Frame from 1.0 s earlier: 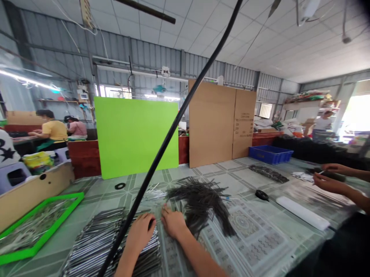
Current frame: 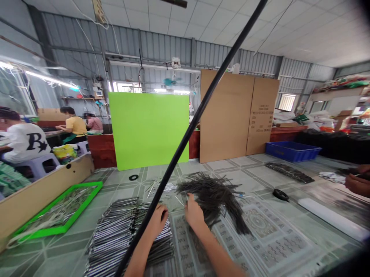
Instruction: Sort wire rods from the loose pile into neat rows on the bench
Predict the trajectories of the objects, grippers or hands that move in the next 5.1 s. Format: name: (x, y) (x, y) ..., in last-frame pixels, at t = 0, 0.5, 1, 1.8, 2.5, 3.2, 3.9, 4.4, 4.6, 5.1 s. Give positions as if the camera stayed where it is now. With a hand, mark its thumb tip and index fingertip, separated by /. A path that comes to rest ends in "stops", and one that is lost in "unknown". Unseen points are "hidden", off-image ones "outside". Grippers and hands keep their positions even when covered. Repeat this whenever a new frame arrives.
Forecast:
thin silver rod: (179, 200) (171, 203) (167, 205) (168, 207) (166, 208) (168, 205) (171, 203) (168, 208) (164, 213) (159, 214)
left hand: (166, 212)/(168, 214) (167, 200)/(169, 197) (163, 201)/(167, 201) (162, 203)/(165, 200) (161, 204)/(165, 202) (173, 214)/(176, 203) (171, 207)/(172, 200) (168, 204)/(166, 213) (165, 204)/(165, 215) (149, 201)/(151, 214)
right hand: (188, 206)/(187, 196) (169, 208)/(171, 200) (173, 207)/(172, 206) (171, 210)/(168, 208) (171, 211)/(168, 211) (171, 217)/(165, 216) (171, 205)/(169, 203) (168, 213)/(169, 200) (165, 219)/(166, 205) (163, 222)/(161, 213)

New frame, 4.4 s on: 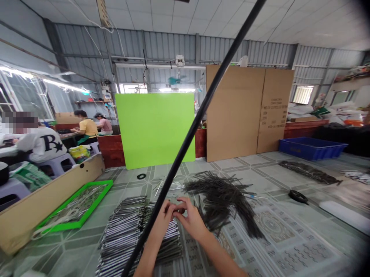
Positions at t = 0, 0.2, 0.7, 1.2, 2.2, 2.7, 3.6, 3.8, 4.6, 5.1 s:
thin silver rod: (175, 209) (172, 213) (166, 214) (163, 213) hidden hidden hidden hidden hidden hidden
left hand: (175, 204)/(174, 213) (172, 204)/(173, 215) (156, 200)/(159, 213) (149, 197)/(152, 204) (166, 203)/(165, 211) (168, 204)/(168, 210) (169, 206)/(170, 210) (169, 206)/(170, 209) (154, 193)/(157, 188) (139, 197)/(147, 203)
right hand: (176, 214)/(176, 200) (173, 219)/(173, 205) (171, 223)/(169, 213) (173, 216)/(171, 217) (193, 209)/(192, 204) (195, 195)/(192, 191) (182, 199)/(179, 199) (185, 199)/(183, 201) (175, 202)/(173, 203) (173, 206)/(171, 204)

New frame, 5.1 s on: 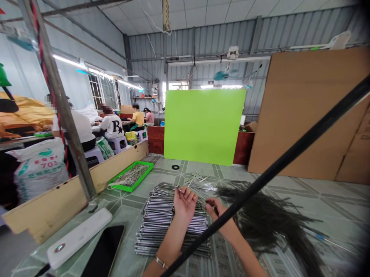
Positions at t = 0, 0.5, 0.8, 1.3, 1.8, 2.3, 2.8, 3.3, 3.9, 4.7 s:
thin silver rod: (195, 196) (194, 199) (193, 200) (201, 201) (189, 209) (195, 207) hidden hidden hidden hidden
thin black sleeve: (213, 208) (210, 209) (209, 210) (212, 207) (193, 211) (200, 210) hidden hidden hidden hidden
left hand: (177, 185)/(183, 193) (174, 185)/(181, 198) (178, 184)/(184, 198) (189, 187)/(193, 182) (180, 183)/(184, 183) (194, 191)/(196, 189) (200, 205)/(203, 205) (201, 206)/(202, 206) stops
right hand: (207, 206)/(205, 203) (205, 207)/(201, 206) (204, 209)/(201, 208) (206, 205)/(202, 204) (186, 216)/(181, 219) (201, 211)/(196, 205) (216, 209)/(215, 199) (210, 200)/(208, 193) (208, 198)/(207, 197) unknown

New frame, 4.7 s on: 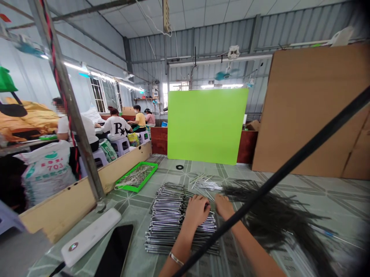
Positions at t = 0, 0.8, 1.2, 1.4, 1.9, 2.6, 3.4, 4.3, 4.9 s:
thin silver rod: hidden (215, 196) (202, 194) (197, 194) (196, 194) (200, 193) (195, 198) (197, 199) (209, 204)
thin black sleeve: hidden hidden hidden hidden (253, 209) (258, 201) (212, 211) (214, 212) (215, 210)
left hand: (209, 207)/(209, 205) (210, 198)/(210, 195) (200, 188)/(204, 194) (194, 185)/(196, 193) (194, 185)/(198, 192) (206, 191)/(199, 196) (179, 183)/(184, 192) (182, 182)/(187, 193) (206, 191)/(210, 194)

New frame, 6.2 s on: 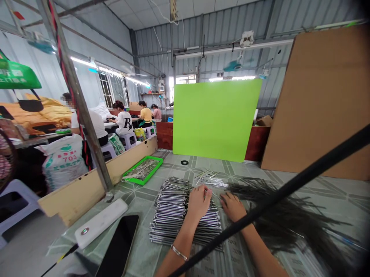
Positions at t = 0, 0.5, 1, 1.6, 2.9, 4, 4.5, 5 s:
thin silver rod: hidden (227, 193) (217, 191) (208, 190) stops
right hand: (223, 201)/(221, 195) (230, 196)/(229, 196) (222, 190)/(220, 187) (251, 206)/(251, 206) (246, 189)/(244, 189) (252, 208)/(251, 207) (260, 212)/(256, 211) (265, 205)/(263, 204)

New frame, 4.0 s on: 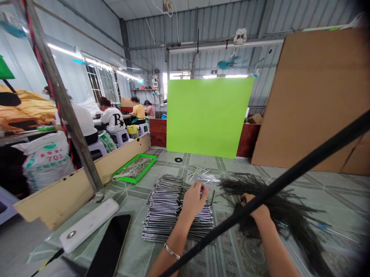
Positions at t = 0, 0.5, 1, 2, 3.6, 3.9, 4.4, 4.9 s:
thin silver rod: (202, 188) (203, 188) (202, 188) (203, 187) (208, 191) (205, 192) (194, 196) hidden
thin black sleeve: hidden hidden (253, 198) (240, 184) (214, 197) (208, 196) (197, 199) hidden
left hand: (204, 189)/(206, 189) (206, 189)/(205, 190) (206, 189)/(205, 190) (205, 189)/(206, 190) (208, 192)/(209, 180) (210, 195)/(207, 178) (189, 179)/(186, 170) (204, 193)/(204, 191)
right hand: (242, 201)/(241, 201) (249, 205)/(246, 204) (254, 198)/(252, 197) (235, 182)/(233, 180) (209, 196)/(207, 199) (204, 197)/(199, 196) (195, 201)/(188, 200) (213, 194)/(207, 189)

